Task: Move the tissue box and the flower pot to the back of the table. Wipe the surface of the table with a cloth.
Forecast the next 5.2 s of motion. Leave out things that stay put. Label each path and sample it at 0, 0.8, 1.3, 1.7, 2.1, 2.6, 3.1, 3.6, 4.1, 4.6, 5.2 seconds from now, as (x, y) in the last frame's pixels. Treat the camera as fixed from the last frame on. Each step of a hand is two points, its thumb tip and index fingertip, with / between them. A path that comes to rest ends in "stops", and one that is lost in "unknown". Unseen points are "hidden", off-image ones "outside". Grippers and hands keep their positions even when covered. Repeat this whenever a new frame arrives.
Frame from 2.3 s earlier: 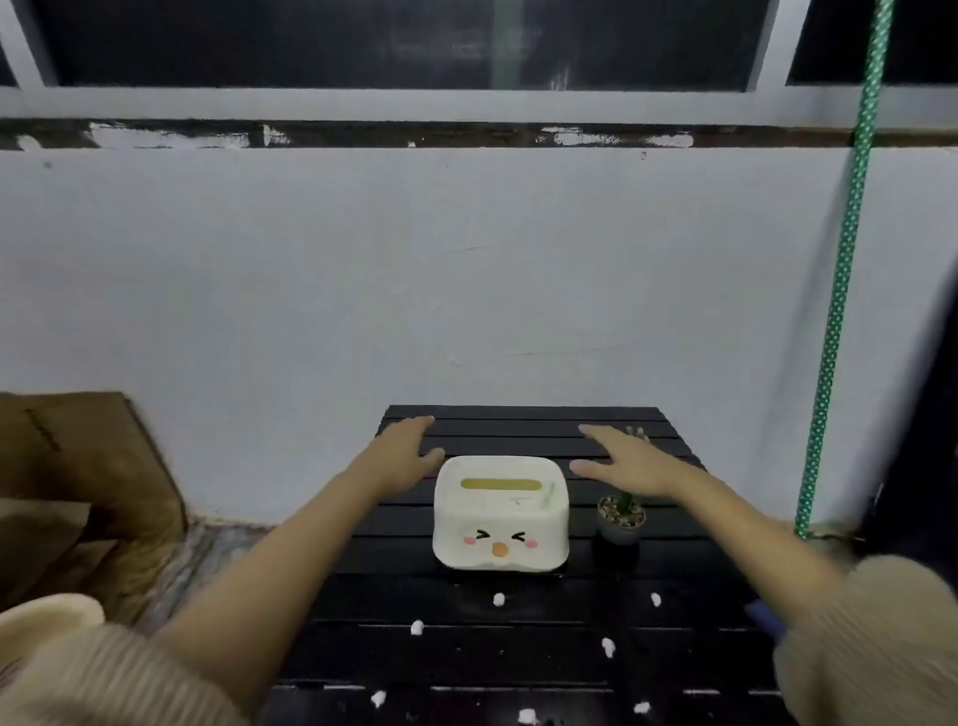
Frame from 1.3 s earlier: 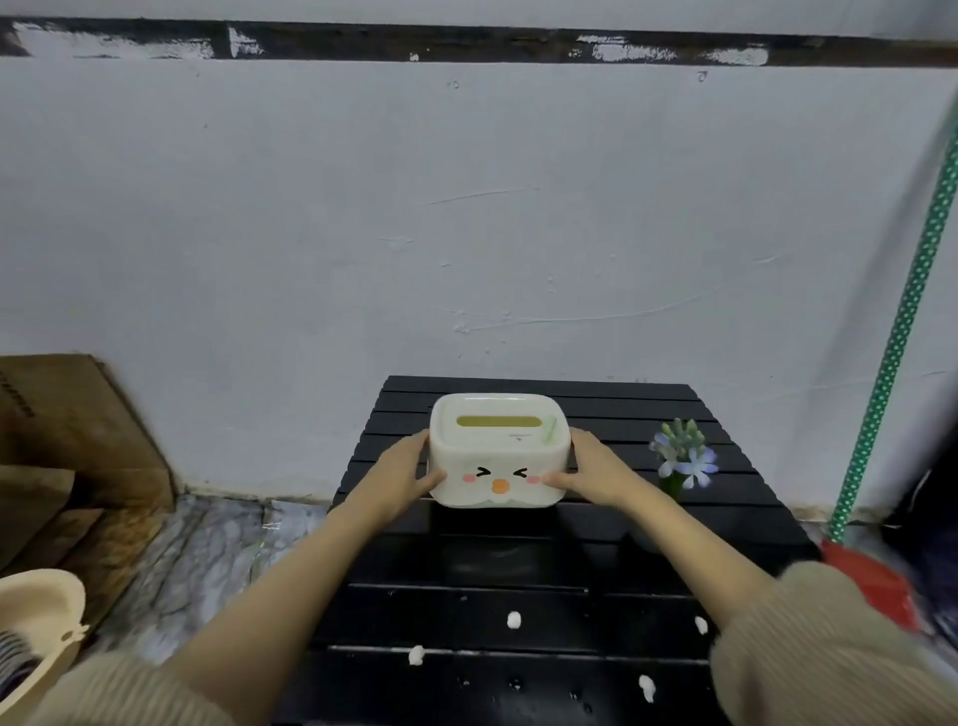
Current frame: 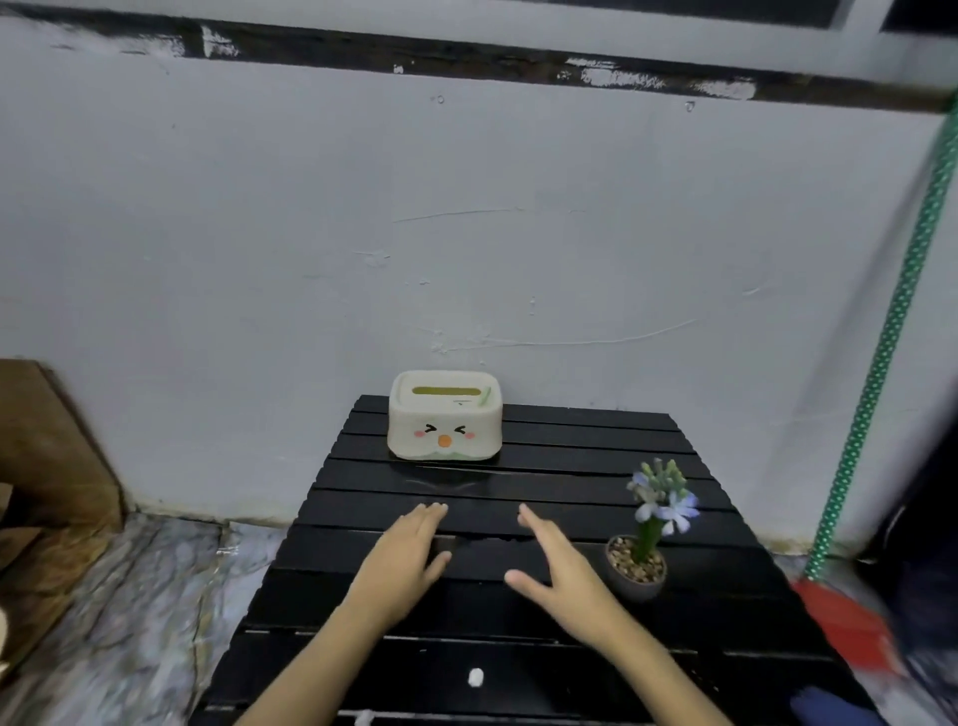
small gray pot with blue flowers: (638, 560) (638, 560) (566, 473) (534, 436) stops
blue cloth: (828, 708) (828, 708) (828, 708) (828, 708) (828, 708) (828, 708) (782, 703) outside outside outside outside
small white crumpled scrap: (476, 677) (476, 677) (476, 677) (476, 677) (476, 677) (476, 677) (476, 677) (476, 677) (476, 677) (476, 677) (428, 698)
left hand: (451, 543)/(447, 493) (449, 560)/(444, 516) (450, 560)/(444, 515) (450, 559)/(442, 513) (450, 562)/(443, 519) (436, 598)/(438, 543) outside/(275, 658) outside/(265, 683) outside/(264, 689) outside/(269, 685) outside/(268, 684)
right hand: (505, 571)/(515, 500) (606, 599)/(646, 529) (544, 494)/(571, 461) (515, 454)/(541, 429) (552, 476)/(580, 439) outside/(840, 681) outside/(795, 676) outside/(527, 704) outside outside/(520, 724) outside/(465, 675)

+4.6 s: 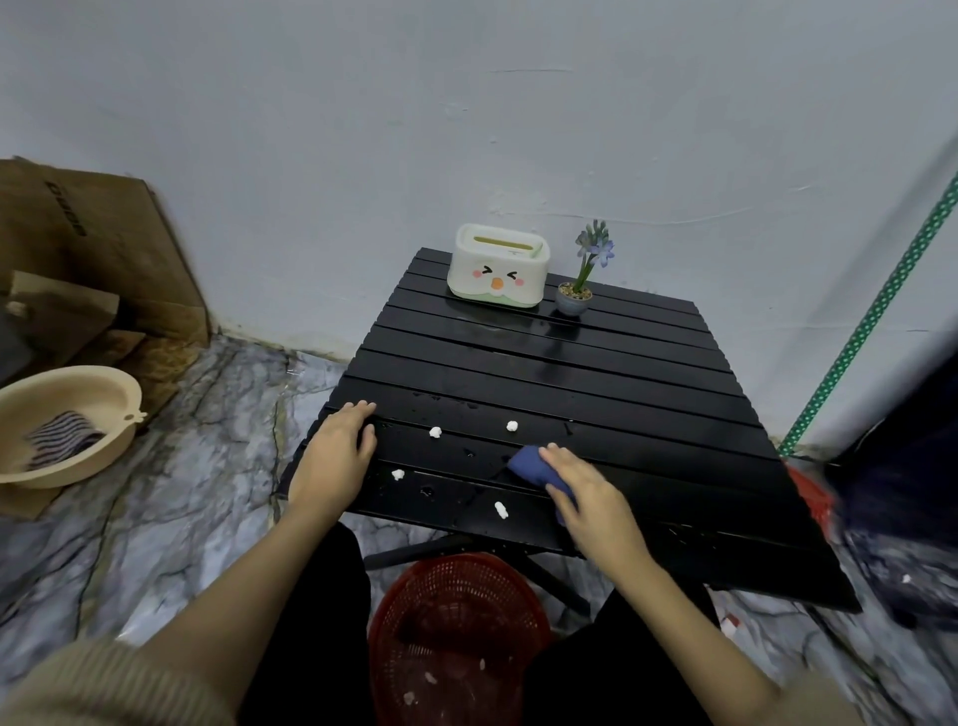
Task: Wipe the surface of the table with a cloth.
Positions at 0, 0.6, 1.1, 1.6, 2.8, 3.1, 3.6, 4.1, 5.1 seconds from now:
blue cloth: (537, 469) (515, 430) (434, 406) (426, 519) (713, 473) (661, 466) (645, 495) (544, 428) (549, 509)
small white crumpled scrap: (512, 425) (478, 429) (448, 432) hidden hidden hidden hidden hidden hidden
right hand: (551, 485)/(543, 444) (522, 434)/(513, 402) (450, 415)/(440, 385) (433, 513)/(403, 486) (708, 476)/(711, 461) (661, 480)/(663, 448) (649, 503)/(641, 471) (550, 438)/(551, 412) (556, 524)/(543, 481)

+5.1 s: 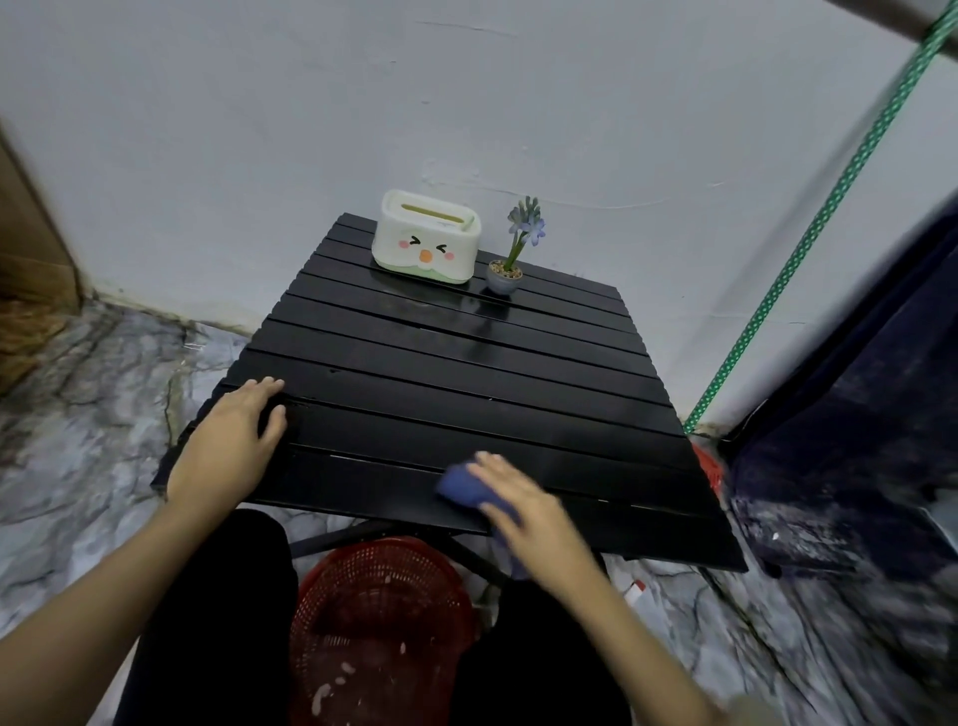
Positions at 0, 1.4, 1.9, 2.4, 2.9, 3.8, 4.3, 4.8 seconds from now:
blue cloth: (472, 491) (246, 412) (285, 371) (343, 442) (209, 488) (304, 341) (314, 303) (420, 393)
left hand: (279, 409)/(281, 380) (252, 363)/(260, 331) (231, 349)/(241, 316) (246, 364)/(255, 335) (272, 369)/(280, 339) (275, 394)/(281, 364) stops
right hand: (479, 506)/(468, 461) (262, 407)/(255, 366) (322, 387)/(319, 355) (383, 447)/(368, 412) (268, 498)/(225, 465) (333, 365)/(313, 341) (339, 326)/(334, 302) (454, 429)/(434, 392)

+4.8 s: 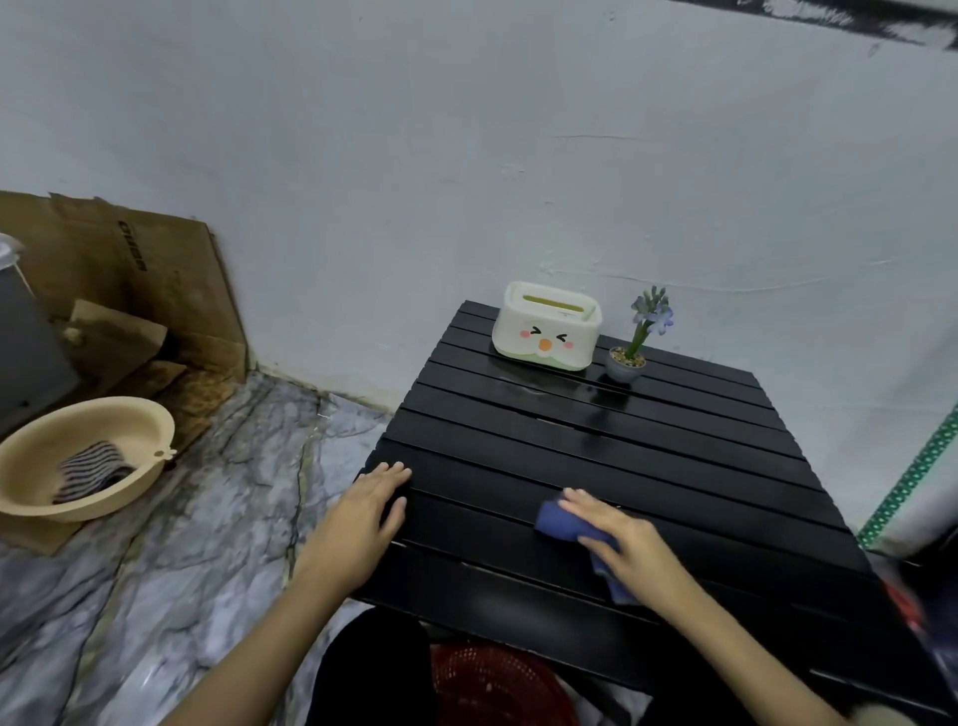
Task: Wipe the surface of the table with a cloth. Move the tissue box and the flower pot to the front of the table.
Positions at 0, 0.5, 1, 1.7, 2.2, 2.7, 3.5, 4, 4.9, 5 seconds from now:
white tissue box with a cartoon face: (548, 326) (548, 326) (548, 326) (548, 326) (548, 326) (549, 322) (604, 409) (596, 432) stops
blue cloth: (570, 527) (479, 484) (857, 662) (923, 684) (903, 588) stops
left hand: (404, 493)/(412, 459) (403, 494)/(413, 462) (399, 500)/(409, 470) (398, 506)/(410, 477) (452, 373)/(453, 354) (516, 334)/(507, 307) (575, 428)/(553, 378) (546, 469)/(528, 410) (498, 444)/(491, 404) (498, 443)/(491, 404)
right hand: (580, 539)/(560, 496) (485, 492)/(476, 457) (819, 667)/(813, 616) (839, 644)/(834, 605) (683, 402)/(687, 381) (572, 347)/(593, 328) (626, 450)/(659, 407) (649, 471)/(664, 418) (608, 365)/(644, 346) (608, 364)/(632, 351)

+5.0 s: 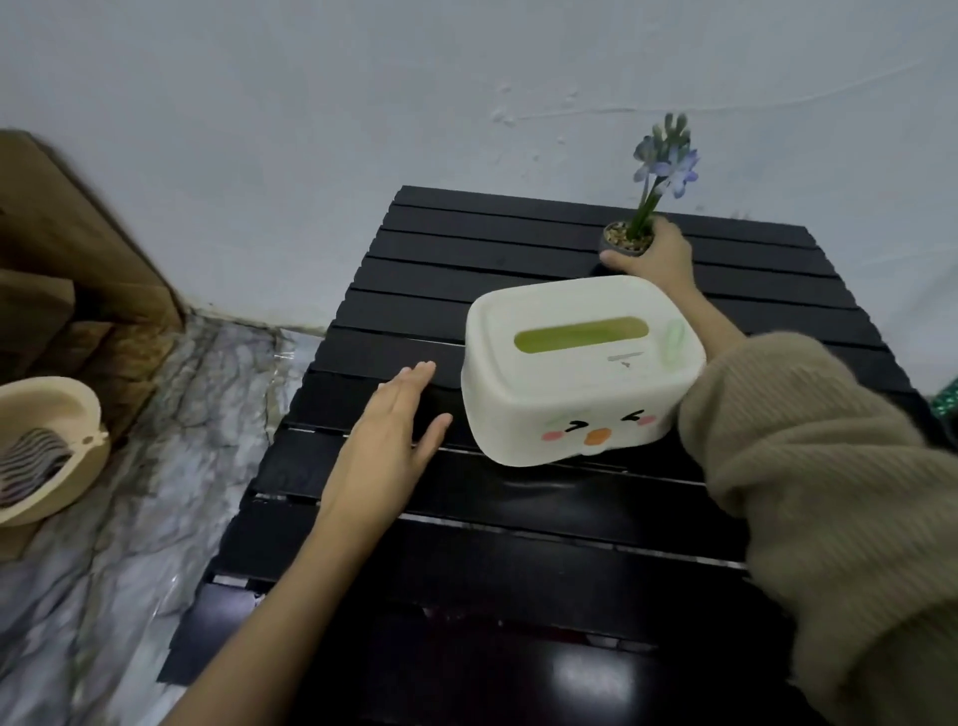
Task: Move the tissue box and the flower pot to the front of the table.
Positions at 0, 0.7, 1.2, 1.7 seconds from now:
small gray pot with blue flowers: (627, 238) (783, 387) (817, 399) (825, 396)
left hand: (445, 409)/(429, 352) (444, 416)/(435, 363) (460, 426)/(453, 364) (537, 436)/(516, 326)
right hand: (602, 252)/(636, 227) (743, 406)/(780, 370) (771, 425)/(816, 374) (641, 439)/(676, 337)

